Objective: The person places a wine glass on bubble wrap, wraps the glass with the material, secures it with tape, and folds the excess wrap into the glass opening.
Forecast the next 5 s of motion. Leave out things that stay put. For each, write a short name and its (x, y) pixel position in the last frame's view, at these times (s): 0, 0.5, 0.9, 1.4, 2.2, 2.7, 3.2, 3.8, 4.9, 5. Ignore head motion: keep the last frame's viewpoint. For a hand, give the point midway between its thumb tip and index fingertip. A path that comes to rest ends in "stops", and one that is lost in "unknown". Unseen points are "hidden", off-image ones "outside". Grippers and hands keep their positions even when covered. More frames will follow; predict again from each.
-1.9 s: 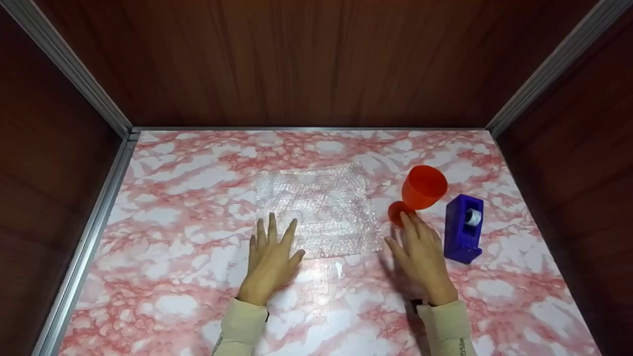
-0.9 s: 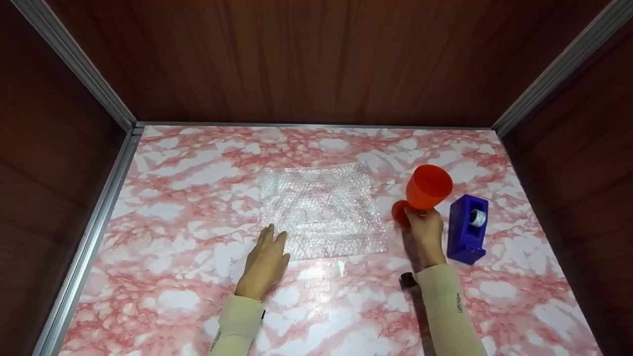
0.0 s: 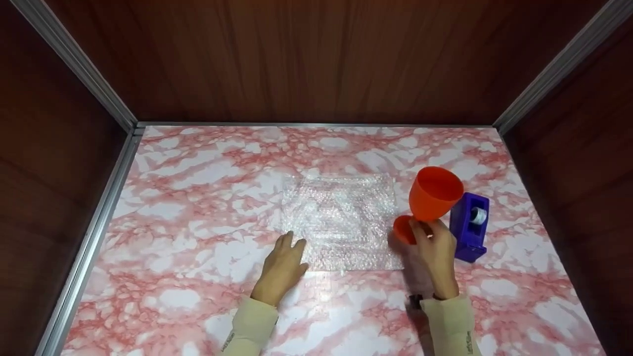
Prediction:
orange plastic wine glass: (427, 206) (413, 217) (392, 212) (334, 221) (312, 236) (313, 236) (316, 235) (319, 234) (328, 233) (329, 233)
clear bubble wrap sheet: (341, 222) (354, 232) (357, 234) stops
left hand: (311, 251) (328, 262) (329, 263) (306, 254) (305, 240) (312, 214) (318, 217) stops
right hand: (420, 218) (407, 233) (387, 233) (337, 245) (317, 259) (317, 260) (327, 235) (329, 231) (343, 227) (344, 226)

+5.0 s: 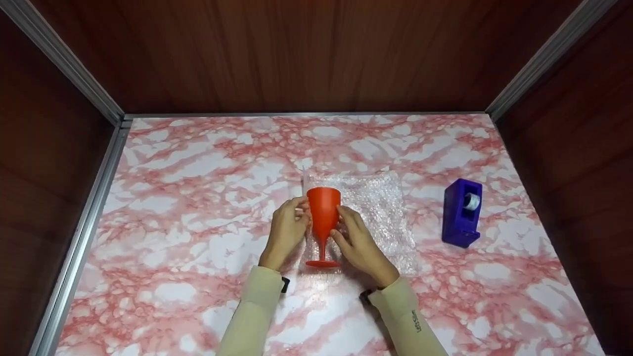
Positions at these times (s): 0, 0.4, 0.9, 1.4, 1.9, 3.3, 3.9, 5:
clear bubble wrap sheet: (356, 222) (357, 222) (355, 222) (352, 220) (352, 219) (346, 219) (345, 218) (338, 217)
left hand: (313, 203) (319, 203) (323, 201) (333, 202) (331, 199) (332, 205) (339, 207) (332, 202)
right hand: (339, 215) (341, 215) (340, 216) (336, 215) (339, 215) (354, 219) stops

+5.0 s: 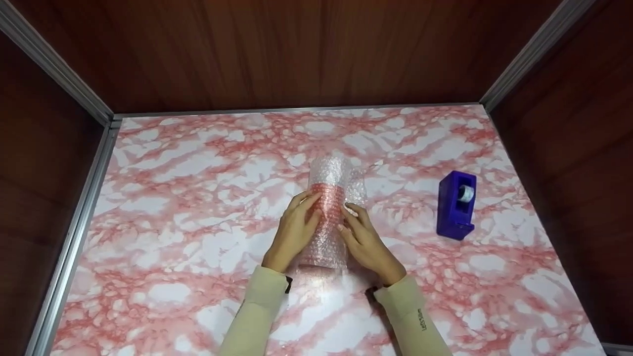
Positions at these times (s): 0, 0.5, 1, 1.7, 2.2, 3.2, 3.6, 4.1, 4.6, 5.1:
orange plastic wine glass: (326, 220) (328, 219) (330, 220) (333, 220) (336, 220) (338, 220) (338, 220) (338, 220) (343, 225) (342, 227)
left hand: (325, 198) (323, 198) (329, 199) (330, 199) (340, 202) (347, 203) (345, 202) (340, 202) (335, 205) (332, 210)
right hand: (345, 213) (345, 209) (346, 207) (349, 210) (356, 210) (361, 207) (359, 208) (364, 205) (366, 205) (358, 211)

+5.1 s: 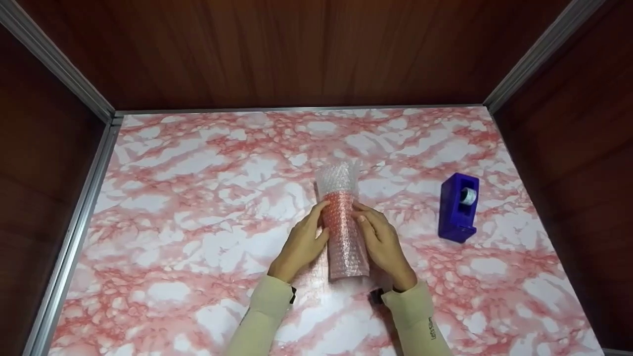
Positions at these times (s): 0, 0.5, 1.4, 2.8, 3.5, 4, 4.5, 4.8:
left hand: (334, 211) (330, 213) (346, 209) stops
right hand: (359, 212) (353, 218) (345, 219) (458, 204) (478, 216) (479, 214) (480, 227) (478, 232)

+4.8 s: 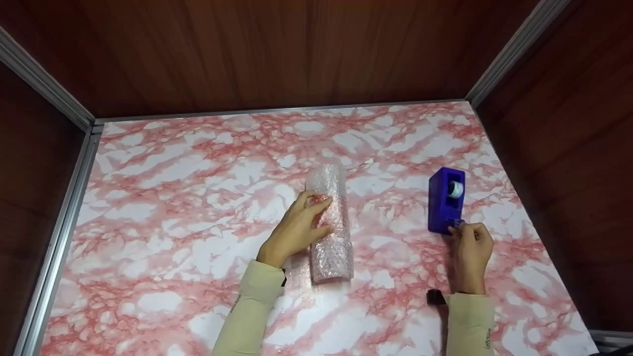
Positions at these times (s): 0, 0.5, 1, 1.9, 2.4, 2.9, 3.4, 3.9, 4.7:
piece of clear tape: (458, 222) (454, 227) (444, 230) (378, 215) (340, 212) (325, 209) (324, 212) (325, 212) (332, 215)
left hand: (338, 209) (338, 209) (338, 209) (339, 209) (338, 209) (339, 210) (336, 208) (326, 197) (327, 201)
right hand: (466, 224) (459, 224) (445, 227) (383, 210) (347, 207) (330, 210) (333, 202) (340, 201) (344, 202)

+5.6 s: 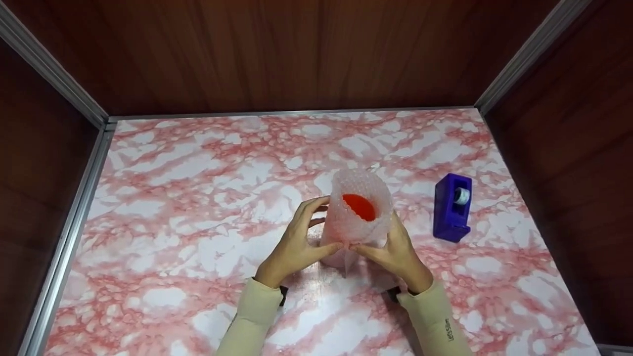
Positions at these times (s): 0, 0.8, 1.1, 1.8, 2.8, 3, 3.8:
clear bubble wrap sheet: (354, 218) (351, 221) (350, 223) (350, 229) stops
left hand: (341, 218) (344, 227) (346, 228) (350, 231) (350, 229) (350, 231) (348, 241)
right hand: (366, 220) (367, 227) (366, 229) (370, 238) (361, 236) (362, 233) (355, 233)

